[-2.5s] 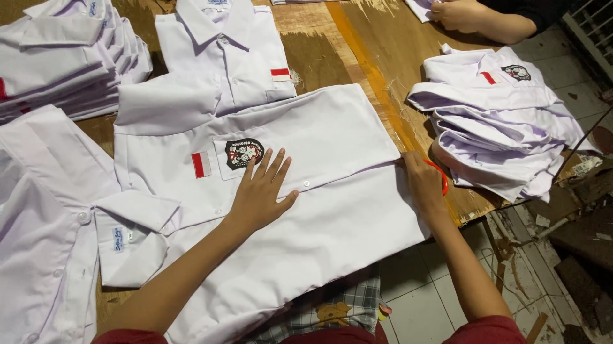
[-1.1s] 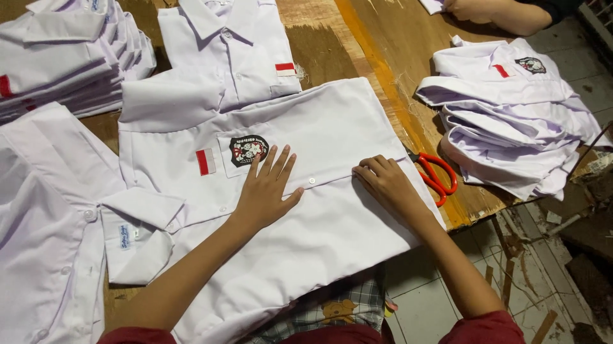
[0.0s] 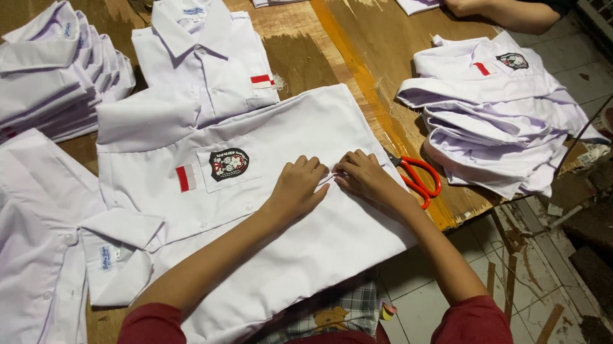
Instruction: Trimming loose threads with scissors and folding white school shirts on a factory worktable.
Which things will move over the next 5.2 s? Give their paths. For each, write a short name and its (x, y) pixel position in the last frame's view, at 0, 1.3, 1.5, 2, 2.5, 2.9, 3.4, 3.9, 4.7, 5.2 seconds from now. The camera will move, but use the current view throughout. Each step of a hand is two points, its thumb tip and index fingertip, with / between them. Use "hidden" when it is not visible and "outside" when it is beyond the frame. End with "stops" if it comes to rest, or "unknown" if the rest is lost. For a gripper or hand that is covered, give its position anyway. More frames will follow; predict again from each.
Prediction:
left hand: (328, 184)/(325, 174) (328, 164)/(329, 163) (328, 164)/(329, 163) (330, 165)/(332, 164) (331, 164)/(332, 162) (333, 166)/(335, 164) (332, 177)/(335, 173) (329, 178)/(328, 176) (328, 180)/(328, 180) (334, 176)/(332, 167)

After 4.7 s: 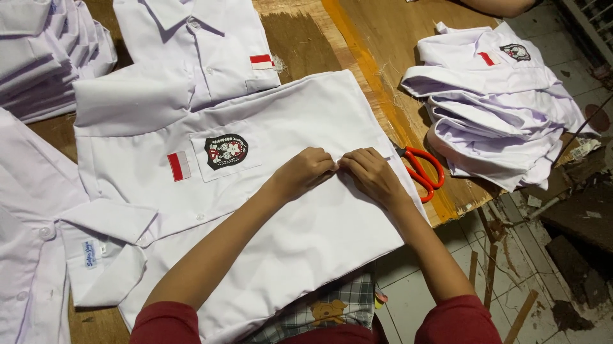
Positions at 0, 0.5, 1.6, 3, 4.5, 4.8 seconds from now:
left hand: (331, 171)/(331, 171) (338, 166)/(336, 158) (325, 165)/(332, 139) (311, 240)/(321, 211) (262, 208)/(264, 176) (249, 203)/(249, 175)
right hand: (341, 164)/(340, 164) (344, 160)/(342, 160) (391, 180)/(386, 171) (411, 181)/(414, 178) (384, 134)/(390, 147) (378, 136)/(394, 127)

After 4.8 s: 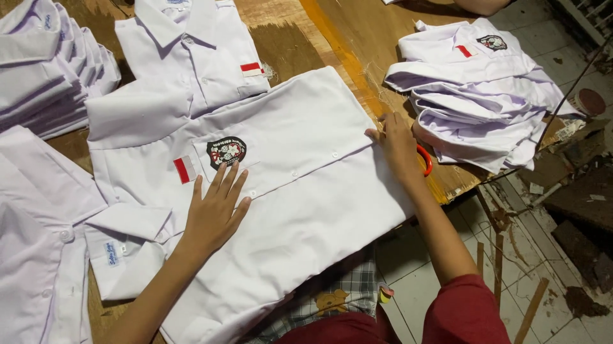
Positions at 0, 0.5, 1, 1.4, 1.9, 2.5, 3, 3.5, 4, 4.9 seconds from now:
white school shirt with badge and flag patch: (257, 191) (259, 196) (259, 196) (259, 196) (259, 196) (243, 211) (261, 201) (256, 204) (240, 214) (184, 301)
left hand: (249, 198)/(248, 173) (224, 211)/(226, 184) (250, 250)/(256, 216) (200, 282)/(197, 250) (135, 289)/(104, 276) (131, 310)/(87, 303) (146, 302)/(148, 323) (140, 302)/(143, 322) (136, 309)/(141, 320) (127, 198)/(104, 183)
right hand: (367, 130)/(381, 121) (373, 177)/(378, 155) (353, 180)/(346, 162) (323, 197)/(320, 170) (223, 278)/(199, 258) (310, 206)/(302, 196) (401, 175)/(414, 183) (411, 179)/(409, 181) (419, 162)/(414, 177) (317, 133)/(315, 120)

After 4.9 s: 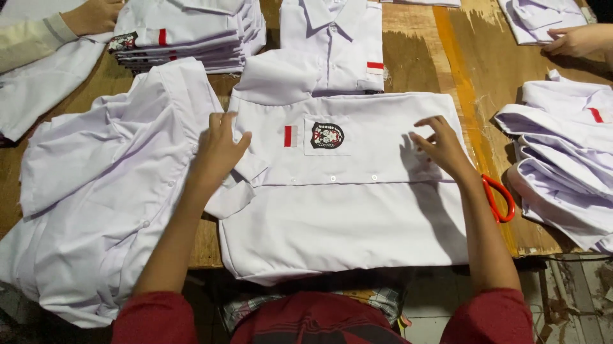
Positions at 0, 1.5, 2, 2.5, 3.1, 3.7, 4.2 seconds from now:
white school shirt with badge and flag patch: (343, 183) (343, 183) (359, 198) (396, 73) (366, 164) (352, 161) (393, 157)
left hand: (247, 134)/(235, 116) (211, 164)/(226, 159) (237, 150)/(241, 139) (151, 16)/(173, 24) (225, 182)/(188, 182) (229, 166)/(221, 186) (221, 183)/(214, 159)
right hand: (412, 138)/(414, 126) (420, 183)/(415, 170) (430, 152)/(423, 145) (549, 84)/(546, 85) (438, 183)/(453, 170) (463, 180)/(477, 180) (505, 165)/(510, 172)

